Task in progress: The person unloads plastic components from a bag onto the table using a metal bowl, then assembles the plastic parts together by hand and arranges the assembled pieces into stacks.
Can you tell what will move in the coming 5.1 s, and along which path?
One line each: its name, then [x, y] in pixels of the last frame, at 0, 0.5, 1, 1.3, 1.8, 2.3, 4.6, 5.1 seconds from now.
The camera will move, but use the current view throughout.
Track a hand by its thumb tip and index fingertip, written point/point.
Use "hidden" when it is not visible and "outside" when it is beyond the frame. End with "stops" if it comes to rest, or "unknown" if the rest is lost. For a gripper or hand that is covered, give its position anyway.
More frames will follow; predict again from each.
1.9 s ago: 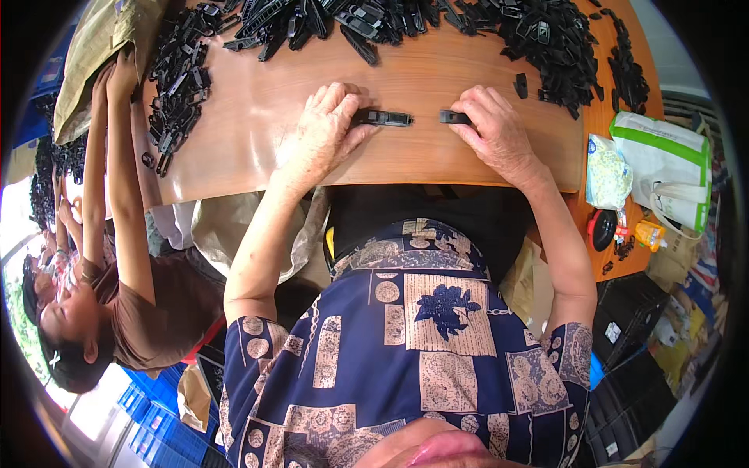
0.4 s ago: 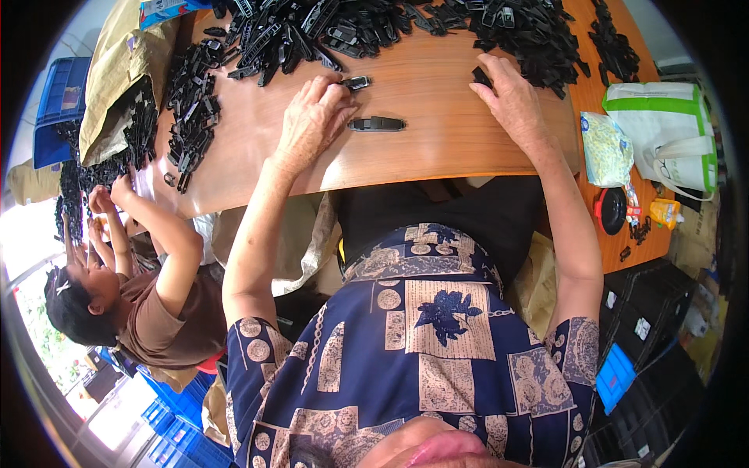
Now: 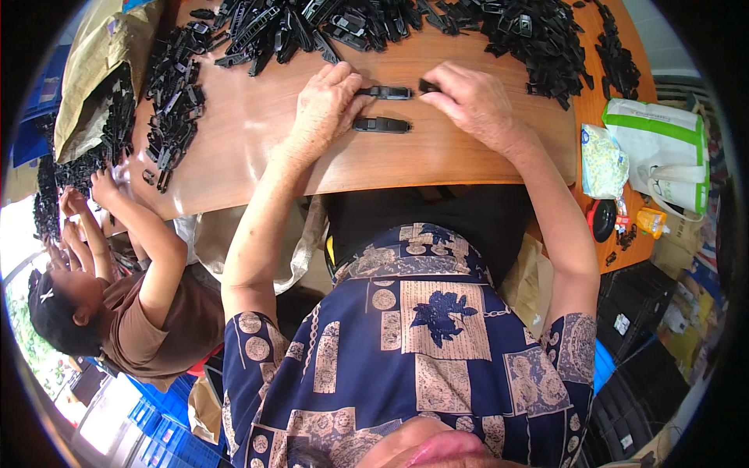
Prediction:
long black plastic clip body: [384, 92] [390, 86] [396, 119] stops
long black plastic clip body: [326, 48] [326, 48] [337, 54] [384, 69] [411, 58] [422, 74] [413, 120] [413, 120]
long black plastic clip body: hidden hidden hidden hidden hidden hidden [386, 65] [439, 102]
small black plastic cap: [429, 85] [400, 97] hidden hidden hidden hidden hidden hidden
small black plastic cap: hidden hidden hidden [497, 83] [468, 96] [454, 83] hidden hidden
left hand: [364, 99]/[361, 84] [383, 103]/[379, 89] [317, 55]/[330, 42] [357, 67]/[356, 52] [380, 74]/[408, 53] [408, 83]/[415, 66] [391, 96]/[386, 82] [340, 32]/[343, 12]
right hand: [428, 97]/[436, 83] [404, 102]/[412, 92] [540, 91]/[535, 80] [495, 87]/[491, 77] [470, 101]/[472, 87] [453, 93]/[462, 85] [413, 95]/[424, 84] [455, 32]/[453, 20]

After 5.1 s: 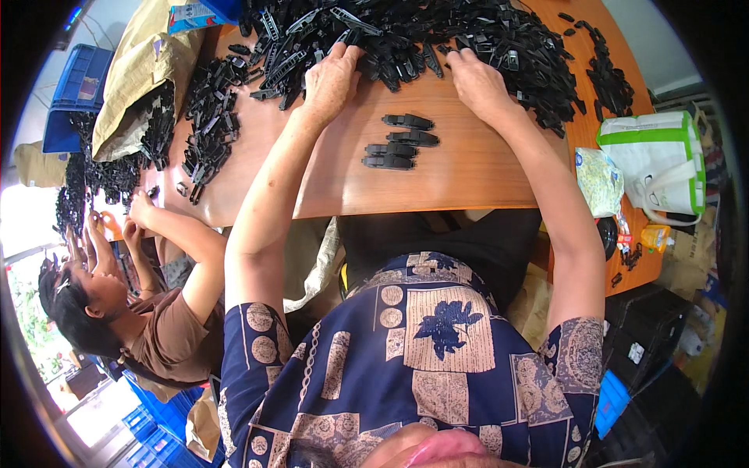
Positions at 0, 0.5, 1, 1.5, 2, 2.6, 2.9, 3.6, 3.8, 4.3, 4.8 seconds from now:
long black plastic clip body: [407, 122] [407, 122] [407, 122] [457, 152] [493, 167] [491, 164] [434, 168] stops
long black plastic clip body: [348, 42] [401, 103] [429, 116] [446, 129] [457, 122] [419, 134] [407, 140] stops
long black plastic clip body: hidden [406, 92] [406, 92] [406, 92] [406, 92] [406, 92] [406, 92] [426, 105] [424, 113] [429, 121] [421, 112]
small black plastic cap: [446, 50] [464, 113] [453, 110] [474, 126] [477, 127] hidden hidden hidden hidden hidden hidden
small black plastic cap: hidden hidden hidden hidden hidden hidden hidden [491, 108] [492, 111] [448, 123] hidden
left hand: [357, 74]/[360, 56] [390, 109]/[391, 91] [415, 124]/[414, 108] [436, 123]/[446, 107] [448, 126]/[442, 111] [408, 139]/[412, 122] [383, 113]/[385, 98] [438, 113]/[437, 91] [425, 121]/[426, 102] [413, 121]/[414, 109] [391, 149]/[374, 118]
right hand: [457, 72]/[454, 61] [467, 110]/[469, 105] [453, 117]/[459, 108] [469, 134]/[476, 130] [473, 133]/[485, 125] [482, 135]/[487, 123] [480, 108]/[469, 90] [484, 119]/[496, 104] [487, 119]/[495, 110] [447, 130]/[458, 122] [436, 122]/[443, 108]

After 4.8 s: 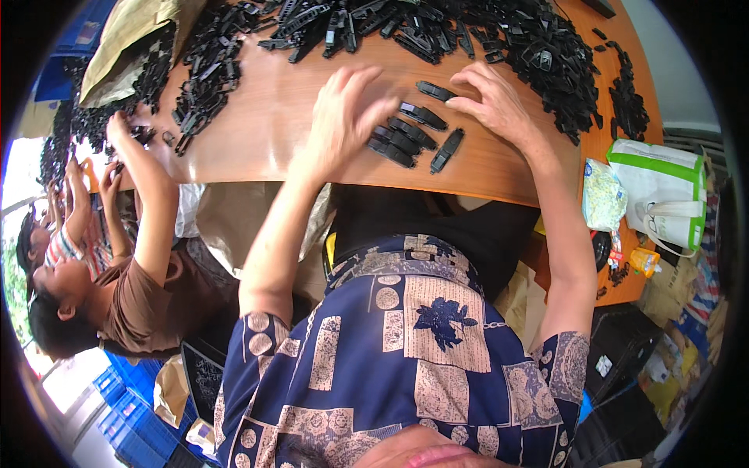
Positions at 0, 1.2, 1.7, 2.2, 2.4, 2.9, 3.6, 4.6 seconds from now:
long black plastic clip body: hidden hidden hidden hidden hidden [364, 107] [413, 138] [412, 140]
long black plastic clip body: hidden hidden hidden hidden hidden [331, 86] [331, 86] [345, 92]
small black plastic cap: hidden hidden hidden [484, 59] [469, 106] [471, 119] [449, 136] hidden
left hand: [401, 123]/[389, 88] [244, 220]/[237, 214] [299, 33]/[292, 24] [329, 58]/[316, 40] [330, 82]/[315, 73] [366, 121]/[358, 99] [398, 141]/[404, 121] [340, 105]/[351, 83]
right hand: [450, 104]/[459, 92] [328, 158]/[317, 131] [508, 78]/[506, 59] [479, 66]/[482, 56] [469, 108]/[472, 97] [467, 127]/[472, 118] [445, 145]/[454, 136] [508, 62]/[499, 52]

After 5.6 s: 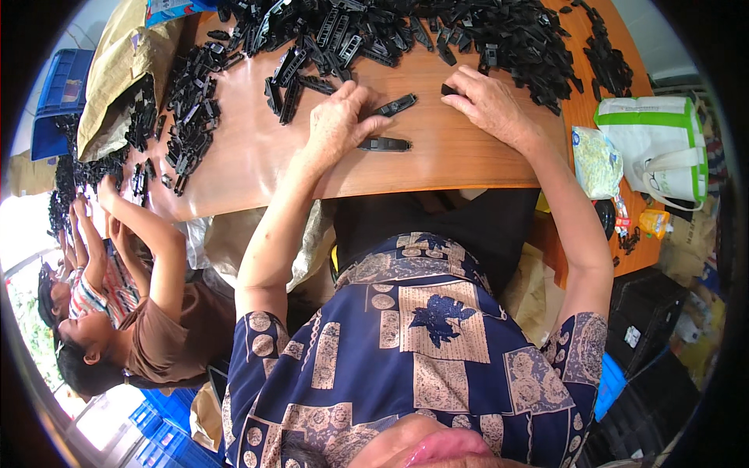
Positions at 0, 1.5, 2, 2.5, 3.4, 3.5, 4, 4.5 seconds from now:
long black plastic clip body: [392, 108] [406, 124] stops
long black plastic clip body: hidden [346, 75] [404, 99] [398, 99] [405, 104] stops
long black plastic clip body: hidden hidden hidden hidden [372, 69] [392, 69] [405, 90] [402, 85]
small black plastic cap: hidden [446, 61] [440, 87] [412, 103] hidden hidden hidden hidden
small black plastic cap: hidden hidden hidden hidden [432, 60] [440, 73] [435, 76] [417, 83]
left hand: [383, 111]/[378, 100] [356, 87]/[345, 75] [389, 106]/[385, 91] [393, 111]/[391, 102] [375, 74]/[364, 43] [392, 76]/[386, 53] [388, 96]/[382, 83] [391, 93]/[389, 82]
right hand: [447, 101]/[452, 88] [443, 67]/[455, 61] [438, 97]/[445, 86] [417, 109]/[430, 98] [436, 68]/[435, 55] [439, 78]/[442, 65] [437, 85]/[444, 75] [418, 90]/[425, 79]

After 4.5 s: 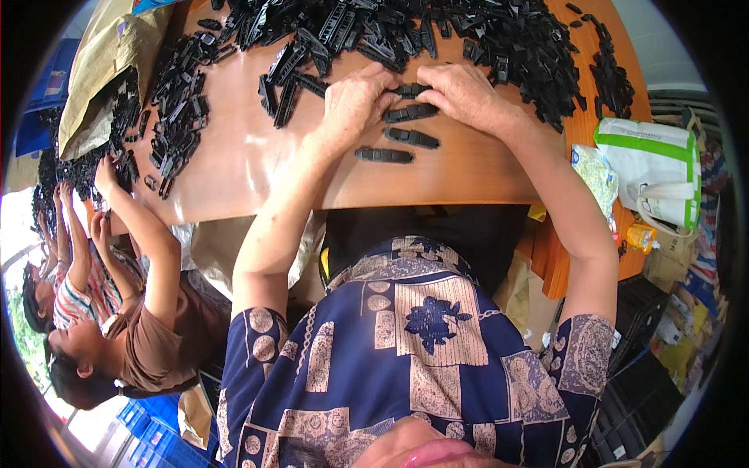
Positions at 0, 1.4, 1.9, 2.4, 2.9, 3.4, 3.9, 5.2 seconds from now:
long black plastic clip body: hidden [289, 102] [329, 122] [352, 144] [385, 151] [390, 154] [397, 167] [379, 166]
long black plastic clip body: hidden hidden [282, 120] [282, 120] [282, 120] [282, 120] [282, 120] [401, 125]
small black plastic cap: hidden hidden [502, 72] [473, 89] [460, 129] [429, 144] [429, 167] hidden
left hand: [394, 97]/[393, 86] [295, 120]/[281, 100] [332, 145]/[332, 133] [341, 145]/[359, 122] [371, 160]/[367, 143] [379, 163]/[379, 146] [380, 178]/[375, 169] [388, 132]/[384, 118]
right hand: [422, 95]/[431, 85] [494, 143]/[493, 134] [508, 102]/[505, 86] [474, 91]/[476, 83] [459, 137]/[460, 123] [432, 154]/[433, 142] [427, 174]/[431, 164] [517, 99]/[505, 87]

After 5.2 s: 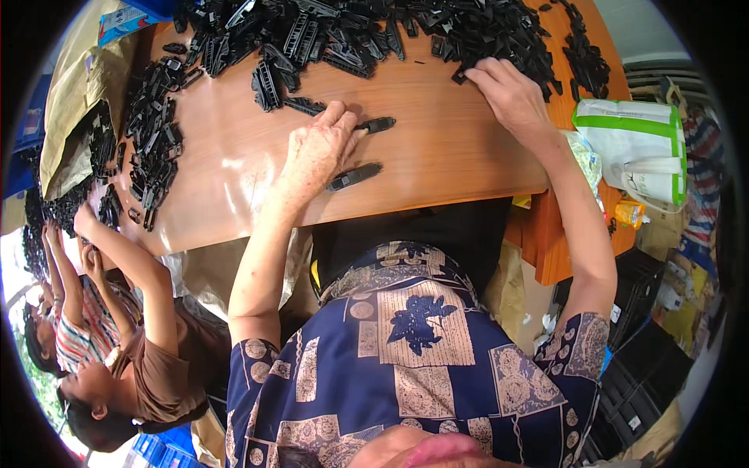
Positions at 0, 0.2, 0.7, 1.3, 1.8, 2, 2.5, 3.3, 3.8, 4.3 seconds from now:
long black plastic clip body: [372, 126] [366, 123] [377, 124] [376, 127] [369, 125] [376, 137] stops
long black plastic clip body: [304, 106] [304, 106] [304, 106] [304, 106] [304, 106] [304, 106] [312, 99] [352, 103] [379, 106] [375, 106]
small black plastic cap: hidden hidden [424, 116] [403, 126] [383, 125] hidden hidden hidden hidden hidden
small black plastic cap: hidden hidden hidden hidden hidden hidden hidden [427, 60] [431, 88] [390, 104]
left hand: [360, 135]/[355, 121] [349, 137]/[344, 117] [358, 145]/[360, 124] [351, 130]/[350, 112] [353, 133]/[351, 122] [350, 140]/[352, 127] [300, 105]/[303, 92] [345, 107]/[337, 98] [368, 112]/[364, 97] [369, 115]/[369, 101]
right hand: [489, 85]/[476, 75] [467, 67]/[461, 61] [425, 121]/[423, 118] [404, 137]/[413, 125] [385, 135]/[397, 126] [400, 98]/[404, 86] [438, 42]/[427, 32] [431, 62]/[425, 49] [429, 92]/[430, 78] [394, 111]/[396, 100]

